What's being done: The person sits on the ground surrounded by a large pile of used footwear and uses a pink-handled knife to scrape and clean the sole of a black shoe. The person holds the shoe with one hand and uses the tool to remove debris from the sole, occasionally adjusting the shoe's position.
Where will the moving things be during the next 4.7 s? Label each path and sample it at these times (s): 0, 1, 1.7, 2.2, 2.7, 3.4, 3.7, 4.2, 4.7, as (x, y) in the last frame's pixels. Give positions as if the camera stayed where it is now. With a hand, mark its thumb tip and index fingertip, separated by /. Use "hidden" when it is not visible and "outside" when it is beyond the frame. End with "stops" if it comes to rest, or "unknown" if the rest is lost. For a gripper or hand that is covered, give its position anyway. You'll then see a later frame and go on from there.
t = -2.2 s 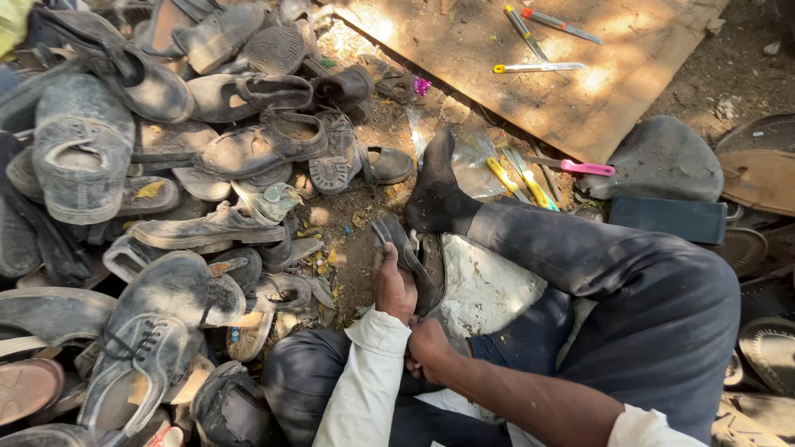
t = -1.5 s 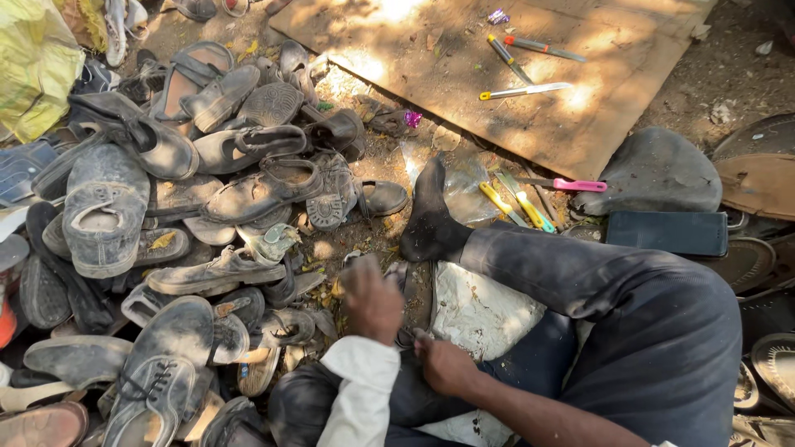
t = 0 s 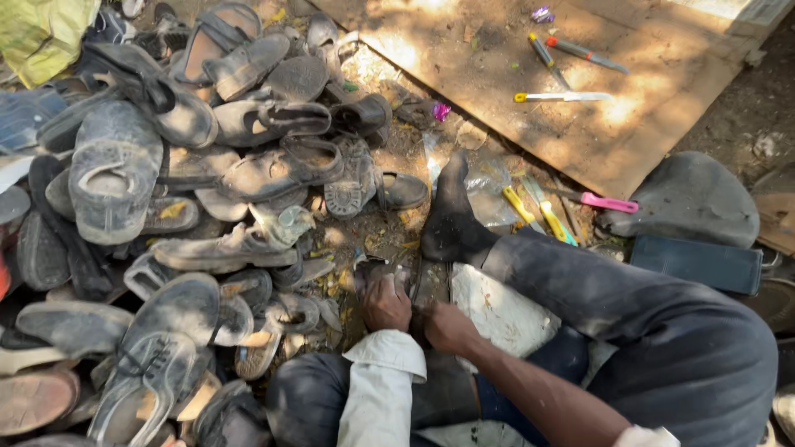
pink-handled knife: hidden (471, 315) (472, 309) (448, 315) (465, 317) (491, 321) (488, 323) (478, 313) (478, 310)
dark shoe with flat black sole: (416, 288) (429, 293) (429, 293) (435, 297) (450, 294) (443, 301) (441, 293) (440, 296) (439, 286)
left hand: (395, 271)/(392, 273) (355, 289)/(358, 288) (425, 281)/(403, 270) (449, 325)/(415, 304) (463, 322)/(434, 298) (455, 331)/(424, 315) (454, 326)/(422, 310) (455, 319)/(423, 297) (460, 317)/(424, 299)
right hand: (426, 324)/(422, 319) (490, 334)/(483, 317) (491, 326)/(480, 307) (463, 323)/(462, 318) (511, 362)/(507, 351) (508, 354)/(506, 350) (505, 333)/(492, 322) (488, 322)/(478, 307) (486, 336)/(489, 328)

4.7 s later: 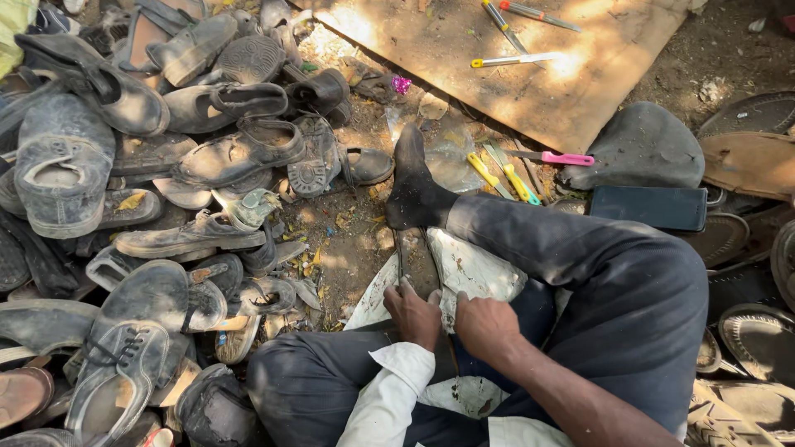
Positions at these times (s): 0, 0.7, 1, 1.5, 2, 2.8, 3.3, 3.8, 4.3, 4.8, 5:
pink-handled knife: (457, 286) (458, 282) (458, 281) (440, 294) (435, 271) (463, 271) (484, 271) (467, 282) (466, 296) (445, 330) (440, 340)
dark shoe with flat black sole: (417, 267) (419, 270) (416, 272) (411, 286) (412, 279) hidden hidden hidden hidden hidden hidden
dusty grey shoe with treaded sole: (313, 156) (313, 156) (313, 156) (313, 156) (313, 156) (313, 156) (334, 211) (362, 252) (384, 261) (392, 261) (396, 258)
dusty black strap shoe: (238, 151) (238, 151) (238, 151) (238, 151) (238, 151) (238, 151) (288, 186) (336, 206) stops
left hand: (440, 295)/(403, 280) (443, 296)/(405, 281) (444, 297)/(404, 278) (329, 254)/(316, 248) (407, 286)/(394, 291) (320, 208)/(326, 215) (340, 243)/(323, 249) (392, 294)/(360, 287) (386, 302)/(367, 288) (401, 284)/(392, 272) (406, 281)/(396, 269)
right hand: (465, 310)/(468, 302) (467, 300)/(464, 289) (467, 291)/(462, 281) (455, 306)/(451, 301) (430, 296)/(437, 301) (602, 178)/(585, 185) (470, 289)/(472, 306) (459, 304)/(469, 320) (468, 322)/(484, 336) (456, 341)/(470, 352) (454, 356)/(472, 362)

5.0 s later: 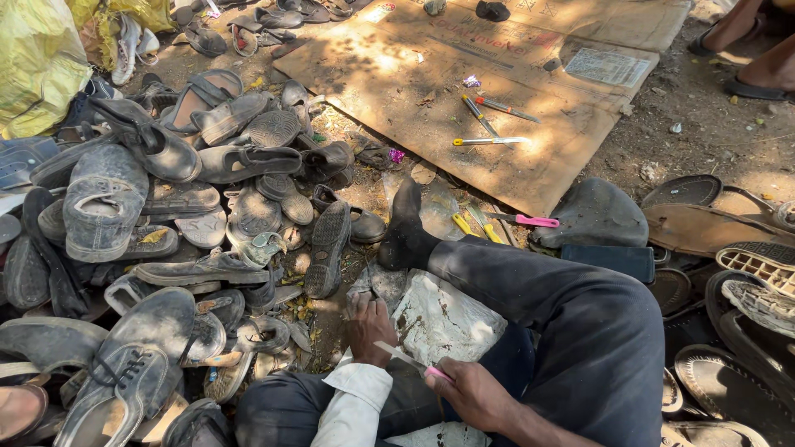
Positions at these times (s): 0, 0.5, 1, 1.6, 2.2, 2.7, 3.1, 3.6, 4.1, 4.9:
pink-handled knife: (416, 364) (435, 338) (378, 307) (393, 324) (388, 321) (398, 323) (405, 325) (414, 327) (429, 348) (426, 345)
dusty grey shoe with treaded sole: (379, 291) (375, 290) (369, 288) (364, 289) (372, 285) (384, 291) (388, 290) (395, 283) (397, 285) (404, 290)
left hand: (387, 315)/(378, 303) (377, 328)/(364, 322) (368, 323)/(370, 324) (371, 319)/(373, 324) (381, 321)/(379, 322) (398, 316)/(393, 317) (400, 319)/(398, 320) (405, 311)/(402, 310) (413, 301)/(415, 300) (412, 298)/(416, 294)
right hand: (429, 378)/(446, 387) (446, 346)/(459, 362) (395, 315)/(402, 315) (410, 338)/(417, 343) (396, 333)/(405, 334) (408, 330)/(414, 336) (407, 326)/(414, 330) (414, 331)/(420, 346) (429, 354)/(436, 367) (425, 357)/(429, 364)

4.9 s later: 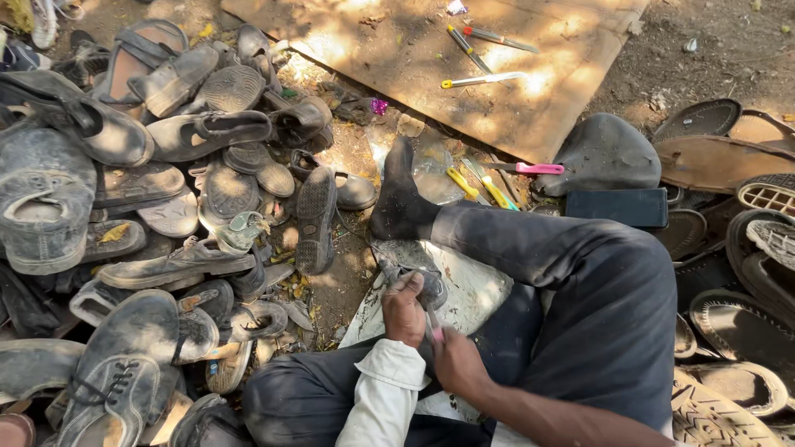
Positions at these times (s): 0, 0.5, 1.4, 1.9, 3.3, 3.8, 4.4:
pink-handled knife: (435, 323) (436, 324) (432, 301) (422, 306) (405, 305) (406, 313) (394, 311)
dusty grey shoe with treaded sole: (410, 273) (410, 268) (372, 284) (357, 292) (364, 304) (390, 276) (388, 273)
left hand: (416, 277)/(420, 272) (425, 295)/(417, 296) (409, 266)/(395, 270) (386, 262)/(387, 269) (398, 318)/(391, 291) (391, 295)/(374, 288) (388, 291)/(370, 289)
right hand: (435, 336)/(440, 342) (436, 332)/(434, 343) (433, 303)/(438, 305) (429, 319)/(433, 320) (409, 305)/(410, 315) (409, 322)/(414, 337) (391, 317)/(396, 334)

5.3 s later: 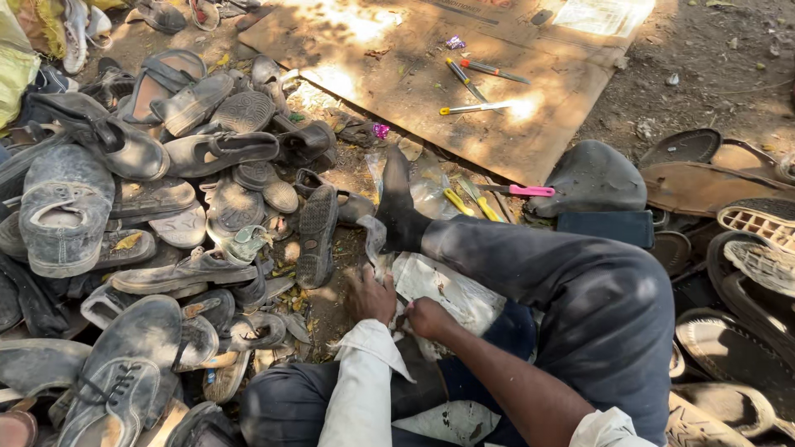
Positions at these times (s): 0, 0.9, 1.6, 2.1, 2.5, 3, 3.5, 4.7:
pink-handled knife: (404, 302) (410, 334) (412, 312) (427, 331) (427, 340) (425, 339) (429, 317) hidden
dusty grey shoe with treaded sole: (374, 255) (365, 284) (381, 289) (391, 289) (401, 286) (410, 283) (392, 297) (396, 305)
left hand: (389, 276)/(368, 268) (368, 266)/(365, 285) (375, 265)/(371, 281) (370, 263)/(374, 286) (363, 261)/(380, 286) (359, 267)/(370, 271) (350, 290)/(351, 304) (372, 271)/(364, 273)
right hand: (407, 309)/(415, 319) (412, 344)/(421, 355) (413, 312)/(426, 335) (424, 346)/(434, 365) (421, 354)/(421, 370) (419, 347)/(415, 363) (432, 338)/(430, 330) (390, 283)/(395, 283)

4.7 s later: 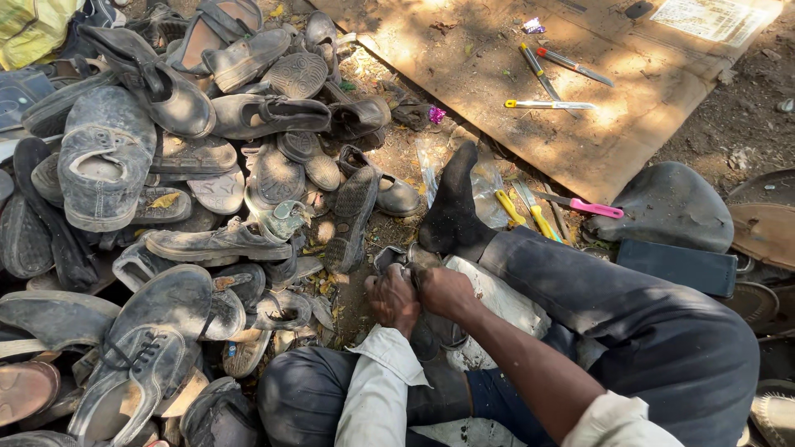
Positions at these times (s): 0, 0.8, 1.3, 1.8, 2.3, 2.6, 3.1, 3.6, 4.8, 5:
pink-handled knife: hidden (432, 330) (453, 334) (475, 339) (450, 317) (488, 300) (480, 295) (513, 292) (525, 331) (523, 333)
dusty grey shoe with treaded sole: (422, 304) (420, 297) (427, 293) (435, 300) (435, 300) (435, 300) (435, 300) (457, 298) hidden hidden
dusty black strap shoe: (350, 219) (350, 219) (350, 219) (350, 219) (350, 219) (350, 219) (356, 219) (362, 219) (375, 260) (410, 268)
left hand: (407, 271)/(399, 272) (396, 286)/(389, 284) (391, 303)/(383, 300) (359, 296)/(343, 290) (404, 289)/(389, 302) (391, 284)/(376, 289) (412, 111)/(418, 127) (381, 263)/(348, 252) (393, 292)/(385, 288) (429, 303)/(421, 301)
right hand: (426, 287)/(430, 286) (439, 337)/(434, 330) (455, 353)/(443, 341) (487, 359)/(482, 348) (463, 332)/(460, 322) (490, 314)/(488, 304) (474, 308)/(484, 313) (495, 319)/(495, 321) (526, 349)/(516, 372) (525, 348)/(518, 373)

